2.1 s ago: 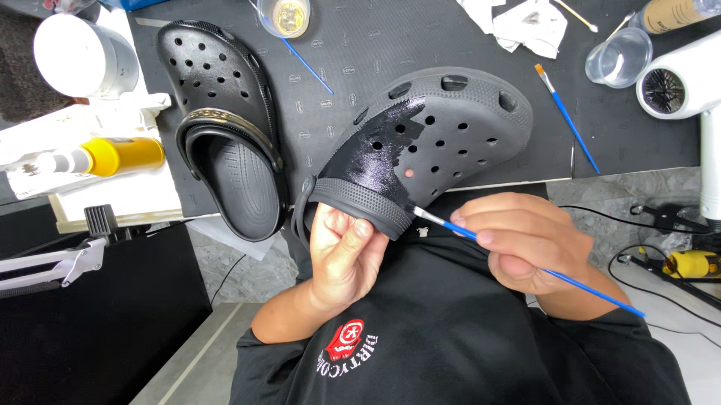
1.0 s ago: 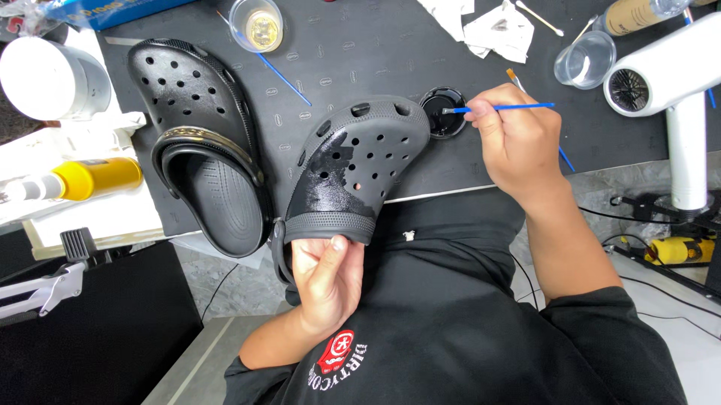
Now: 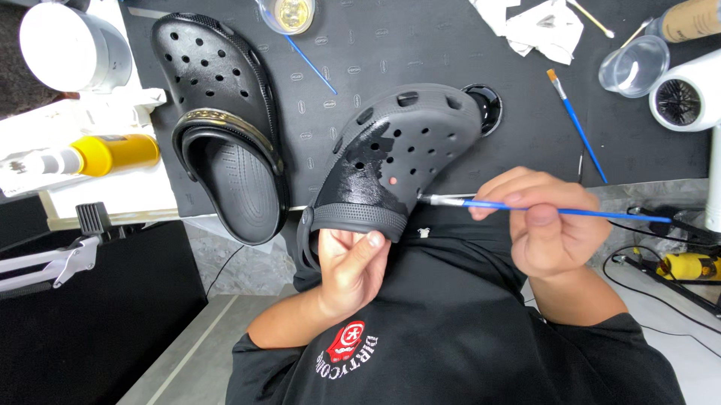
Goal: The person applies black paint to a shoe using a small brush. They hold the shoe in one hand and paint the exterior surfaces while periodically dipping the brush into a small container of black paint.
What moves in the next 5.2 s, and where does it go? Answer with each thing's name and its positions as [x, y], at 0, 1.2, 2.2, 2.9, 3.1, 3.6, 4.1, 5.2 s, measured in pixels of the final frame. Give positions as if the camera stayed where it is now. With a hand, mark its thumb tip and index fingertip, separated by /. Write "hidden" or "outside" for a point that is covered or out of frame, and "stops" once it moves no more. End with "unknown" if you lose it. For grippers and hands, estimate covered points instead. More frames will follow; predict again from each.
partly painted grey clog: [385, 162] [397, 182] [396, 185] [399, 188] [398, 188] [398, 190] [403, 194] [402, 195]
blue paintbrush with black tip: [546, 209] [555, 237] [561, 245] [558, 249] [566, 260] [566, 265] [554, 281] [563, 273]
left hand: [377, 234]/[370, 191] [385, 267]/[376, 237] [388, 269]/[378, 248] [393, 274]/[383, 244] [393, 273]/[383, 249] [393, 275]/[384, 251] [399, 277]/[388, 259] [398, 279]/[386, 267]
right hand: [548, 212]/[521, 196] [533, 243]/[510, 211] [542, 250]/[514, 221] [538, 262]/[517, 226] [547, 271]/[522, 232] [546, 280]/[517, 241] [527, 290]/[509, 252] [535, 287]/[510, 247]

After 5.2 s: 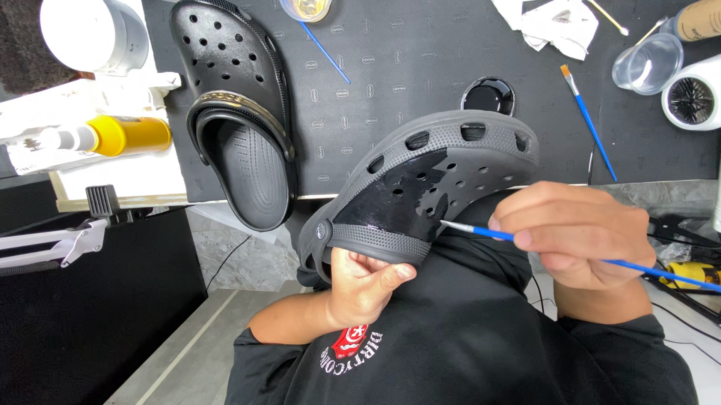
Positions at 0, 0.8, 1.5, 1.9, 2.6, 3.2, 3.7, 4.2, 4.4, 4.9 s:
partly painted grey clog: [413, 187] [411, 189] [410, 189] [409, 188] [406, 190] [399, 196] stops
blue paintbrush with black tip: [578, 254] [568, 243] [578, 239] [586, 245] [593, 245] [548, 245] [592, 241] [575, 248] [602, 238] [534, 273]
left hand: [407, 269]/[395, 257] [412, 269]/[401, 263] [413, 267]/[401, 258] [411, 265]/[402, 243] [415, 264]/[404, 252] [425, 269]/[417, 251] [420, 269]/[414, 243] [423, 271]/[416, 255] [425, 269]/[419, 251] [425, 270]/[419, 262]
right hand: [550, 267]/[524, 231] [541, 257]/[517, 219] [541, 247]/[522, 211] [547, 246]/[530, 207] [552, 240]/[545, 209] [518, 243]/[517, 214] [574, 244]/[559, 208] [554, 245]/[547, 210] [600, 237]/[587, 200] [508, 266]/[512, 237]

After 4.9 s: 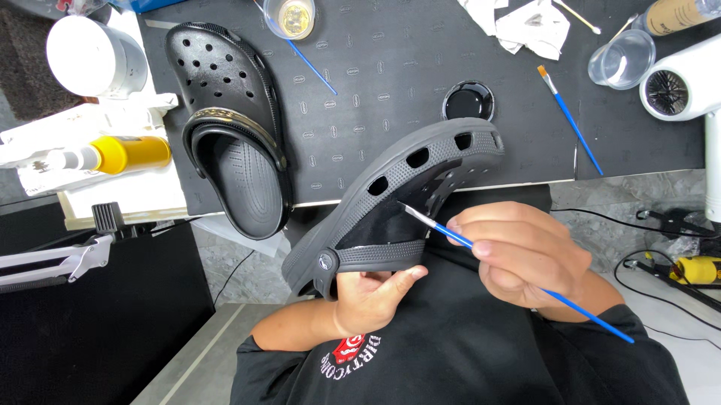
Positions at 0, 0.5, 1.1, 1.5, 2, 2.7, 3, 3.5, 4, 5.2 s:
partly painted grey clog: [390, 202] [389, 204] [387, 207] [387, 204] [385, 202] [387, 199] [393, 187] [367, 181] [389, 149] [392, 145]
blue paintbrush with black tip: [511, 270] [533, 267] [559, 245] [569, 249] [588, 246] [588, 235] [622, 242] [650, 182] [529, 124] [553, 232]
left hand: [418, 273]/[412, 266] [420, 273]/[414, 263] [415, 276]/[408, 255] [415, 274]/[409, 257] [413, 273]/[407, 261] [408, 272]/[395, 259] [399, 256]/[392, 231] [374, 195]/[368, 202] [409, 148]/[385, 158] [402, 132]/[387, 150]
right hand: [486, 265]/[489, 237] [506, 259]/[508, 230] [542, 236]/[534, 205] [545, 229]/[544, 205] [572, 238]/[560, 203] [572, 226]/[558, 196] [643, 267]/[616, 217] [681, 183]/[639, 168] [510, 110]/[509, 114] [541, 234]/[532, 211]

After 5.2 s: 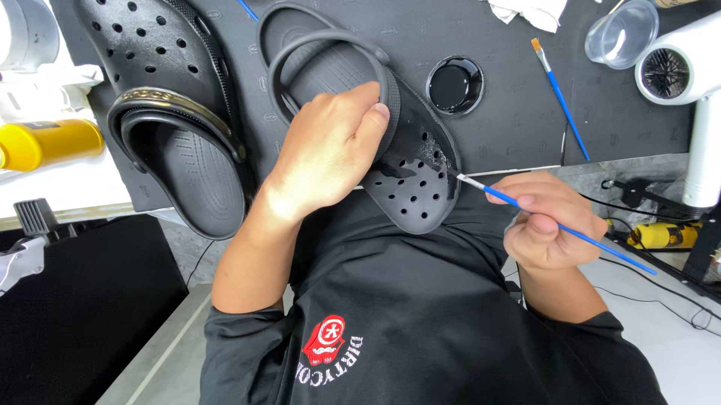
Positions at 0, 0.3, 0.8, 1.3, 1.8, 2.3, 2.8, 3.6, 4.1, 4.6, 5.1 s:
blue paintbrush with black tip: [552, 222] [542, 245] [525, 256] [512, 276] [549, 230] [565, 185] [575, 156] [547, 91] [565, 91] [515, 31] [535, 106]
left hand: [381, 106]/[364, 128] [380, 106]/[363, 126] [379, 104]/[361, 124] [381, 105]/[362, 125] [380, 104]/[361, 124] [376, 106]/[357, 127] [373, 108]/[354, 128] [371, 109]/[354, 125] [367, 110]/[350, 128] stops
right hand: [539, 225]/[528, 197] [516, 239]/[517, 214] [493, 249]/[501, 224] [479, 268]/[491, 242] [531, 227]/[512, 213] [554, 180]/[524, 179] [556, 154]/[527, 162] [518, 87]/[498, 98] [536, 89]/[510, 101] [496, 31]/[481, 61] [517, 103]/[491, 99]

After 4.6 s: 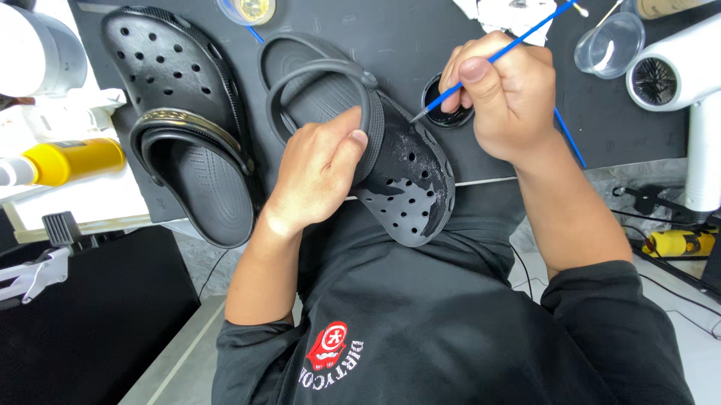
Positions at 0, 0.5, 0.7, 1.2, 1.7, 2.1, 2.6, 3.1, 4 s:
blue paintbrush with black tip: [493, 60] [513, 126] [529, 151] [479, 188] [465, 212] [479, 194] [492, 208] [474, 209] [462, 217]
right hand: [475, 61]/[465, 85] [495, 124]/[475, 120] [493, 147]/[479, 134] [447, 187]/[445, 168] [441, 206]/[444, 186] [455, 195]/[454, 174] [465, 209]/[461, 185] [448, 210]/[447, 185] [436, 221]/[435, 192]

